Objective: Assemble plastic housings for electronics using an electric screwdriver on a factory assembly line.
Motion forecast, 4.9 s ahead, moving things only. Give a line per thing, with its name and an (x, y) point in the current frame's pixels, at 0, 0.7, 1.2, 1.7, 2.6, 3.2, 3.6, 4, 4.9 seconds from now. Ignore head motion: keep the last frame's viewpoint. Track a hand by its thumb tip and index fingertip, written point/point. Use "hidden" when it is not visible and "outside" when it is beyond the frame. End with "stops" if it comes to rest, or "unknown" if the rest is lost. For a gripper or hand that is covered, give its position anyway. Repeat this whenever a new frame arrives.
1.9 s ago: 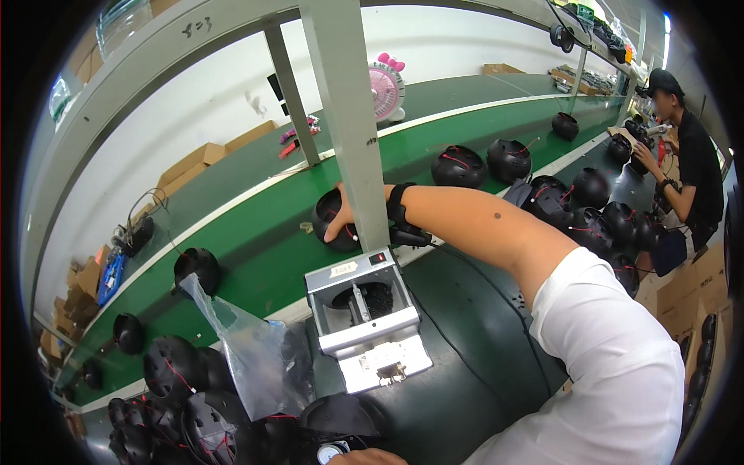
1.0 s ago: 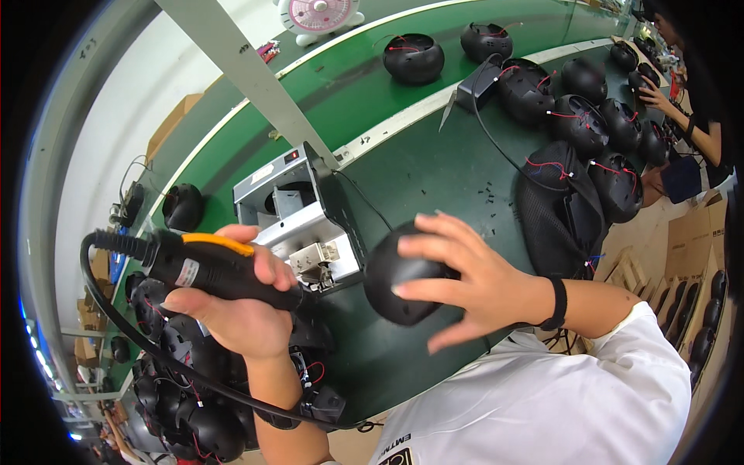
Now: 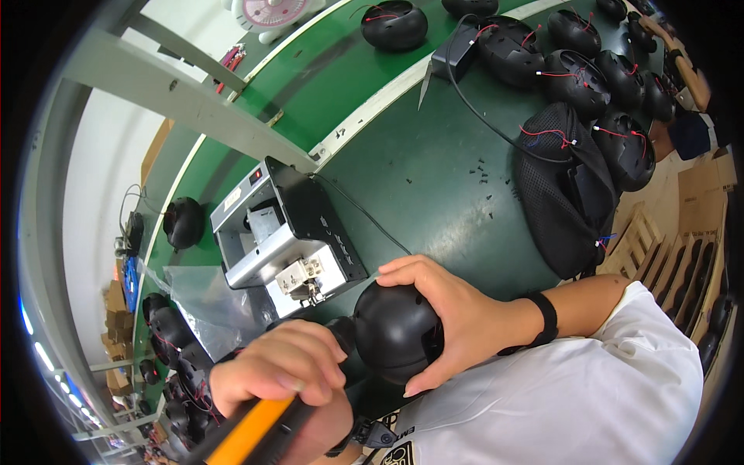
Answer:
black and orange electric screwdriver: (270, 421) (241, 396) (201, 378) (278, 393) (331, 447) (183, 314) (196, 413) (171, 286) (197, 344)
round black plastic housing: (398, 329) (395, 331) (391, 329) (383, 338) (397, 342) (397, 342) (380, 335) (386, 335) (379, 334)
left hand: outside/(267, 376) outside/(211, 423) (142, 448)/(169, 347) unknown
right hand: (413, 379)/(387, 276) (414, 381)/(379, 283) (410, 384)/(376, 274) (399, 388)/(364, 281) (421, 383)/(372, 287) (435, 395)/(364, 325) (411, 379)/(345, 300) (415, 379)/(350, 300) (406, 380)/(344, 301)

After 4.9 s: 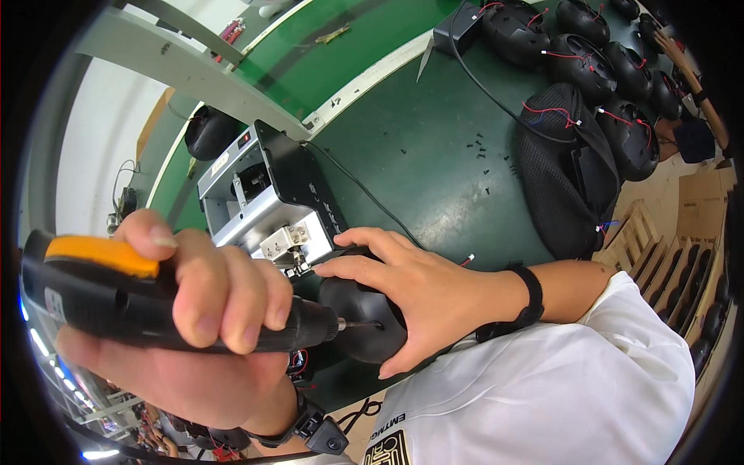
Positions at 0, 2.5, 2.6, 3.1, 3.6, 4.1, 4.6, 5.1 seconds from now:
black and orange electric screwdriver: (157, 305) (133, 269) (167, 238) (153, 304) (202, 282) (192, 424) (280, 379) (214, 382)
round black plastic housing: (364, 308) (365, 303) (368, 306) (369, 307) (369, 319) (373, 319) (361, 27) (408, 1)
round black plastic housing: (210, 131) (210, 131) (210, 131) (210, 131) (210, 131) (210, 131) (210, 131) (190, 78)
left hand: (62, 322)/(150, 237) (78, 319)/(143, 227) (109, 285)/(192, 201) (82, 294)/(129, 248) (134, 287)/(234, 264) (209, 456)/(216, 439) (275, 422)/(318, 353) (268, 421)/(315, 371)
right hand: (391, 359)/(328, 270) (414, 349)/(338, 258) (418, 350)/(341, 261) (420, 347)/(342, 261) (418, 356)/(342, 280) (446, 352)/(341, 307) (384, 49)/(340, 29) (279, 70)/(273, 45)

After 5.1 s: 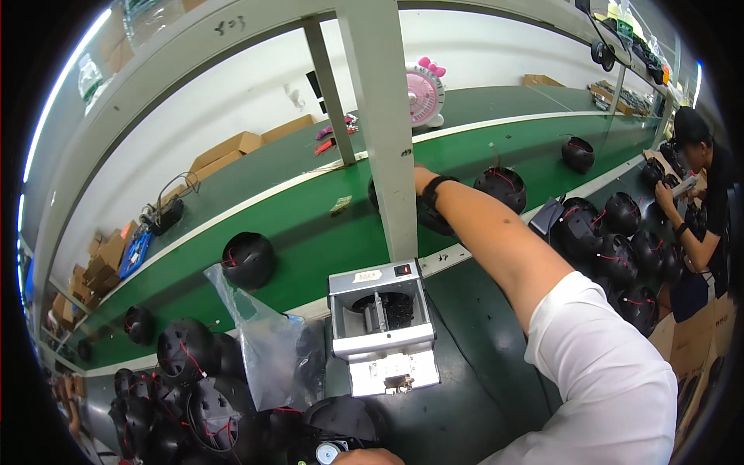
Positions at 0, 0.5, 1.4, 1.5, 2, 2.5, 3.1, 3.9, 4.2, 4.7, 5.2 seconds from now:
black and orange electric screwdriver: outside (284, 453) outside (413, 459) (400, 421) (409, 442) (274, 436) (375, 455) (425, 416) (421, 450) (356, 457)
round black plastic housing: (389, 193) (524, 347) (466, 418) (466, 418) (464, 424) (462, 425) (465, 423) (464, 423) (464, 422) (450, 427) (449, 430)
left hand: outside outside/(280, 415) outside/(384, 436) outside/(400, 413) outside/(392, 374) outside/(398, 417) outside/(253, 412) outside/(362, 421) outside/(416, 373) outside/(448, 424) outside/(364, 429)
right hand: (383, 200)/(382, 171) (539, 336)/(497, 275) (480, 457)/(470, 372) (480, 459)/(471, 374) (487, 464)/(473, 379) (487, 463)/(475, 376) (488, 461)/(476, 375) (490, 462)/(473, 375) (491, 460)/(474, 375) (479, 462)/(472, 373) (481, 464)/(466, 379)

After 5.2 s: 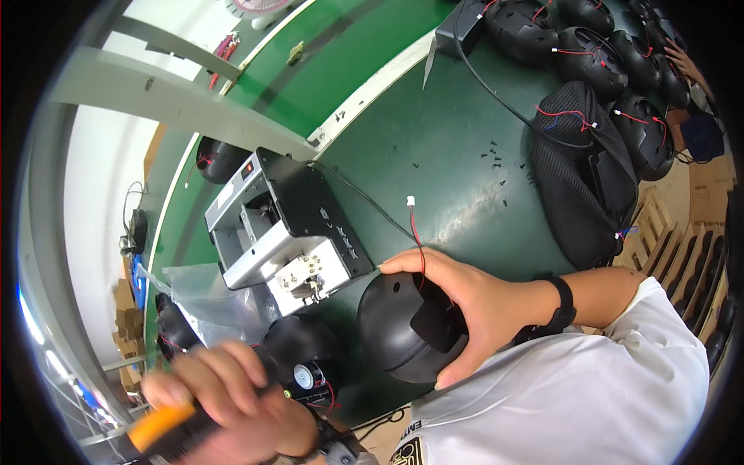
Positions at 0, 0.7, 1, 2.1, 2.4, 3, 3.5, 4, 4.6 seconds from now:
black and orange electric screwdriver: (198, 418) (203, 431) (217, 409) (200, 310) (206, 415) (312, 415) (202, 424) (190, 331) (281, 439)
round black plastic housing: (412, 325) (409, 335) (408, 337) (411, 325) (406, 333) (406, 329) (411, 328) (411, 295) (403, 297)
right hand: (442, 379)/(389, 269) (439, 385)/(380, 277) (437, 385)/(379, 277) (441, 383)/(396, 246) (436, 388)/(391, 251) (434, 381)/(388, 270) (428, 375)/(394, 270) (440, 351)/(392, 263) (427, 351)/(378, 271)

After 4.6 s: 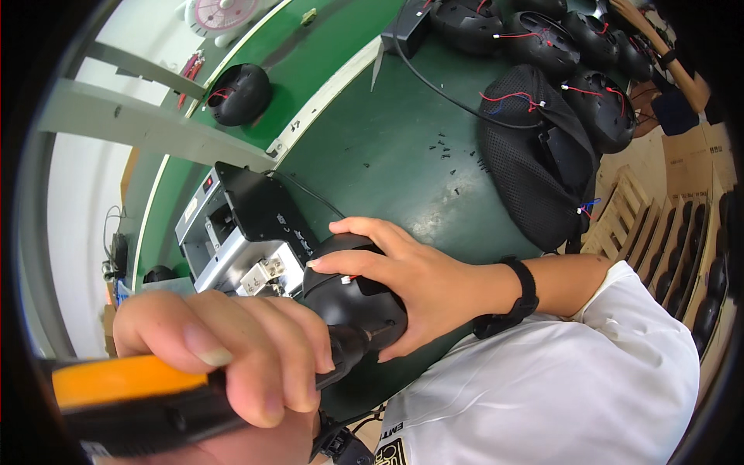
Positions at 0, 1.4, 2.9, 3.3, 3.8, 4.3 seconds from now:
black and orange electric screwdriver: (186, 389) (158, 312) (135, 411) (162, 313) (155, 378) (192, 339)
round black plastic housing: (355, 293) (323, 335) (308, 336) (313, 327) (315, 329) (318, 334)
right hand: (390, 347)/(323, 269) (389, 356)/(335, 293) (389, 354)/(334, 291) (391, 348)/(337, 280) (389, 348)/(336, 282) (392, 359)/(339, 304)

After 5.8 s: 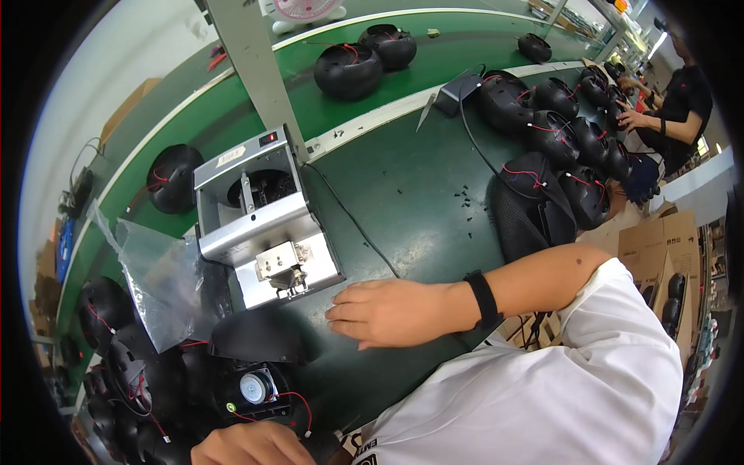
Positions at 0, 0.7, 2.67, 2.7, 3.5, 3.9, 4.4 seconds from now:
black and orange electric screwdriver: hidden hidden hidden hidden (169, 240) outside (245, 423)
round black plastic housing: (348, 71) (348, 71) (384, 58) (383, 59) (501, 372) (492, 334) (487, 300)
left hand: outside outside outside/(341, 415) outside/(339, 416) (78, 313)/(193, 201) unknown
right hand: (364, 335)/(344, 326) (437, 251)/(434, 240) (369, 71)/(391, 34) (371, 74)/(387, 33) (418, 404)/(377, 313) (425, 402)/(370, 295) (418, 399)/(378, 288)

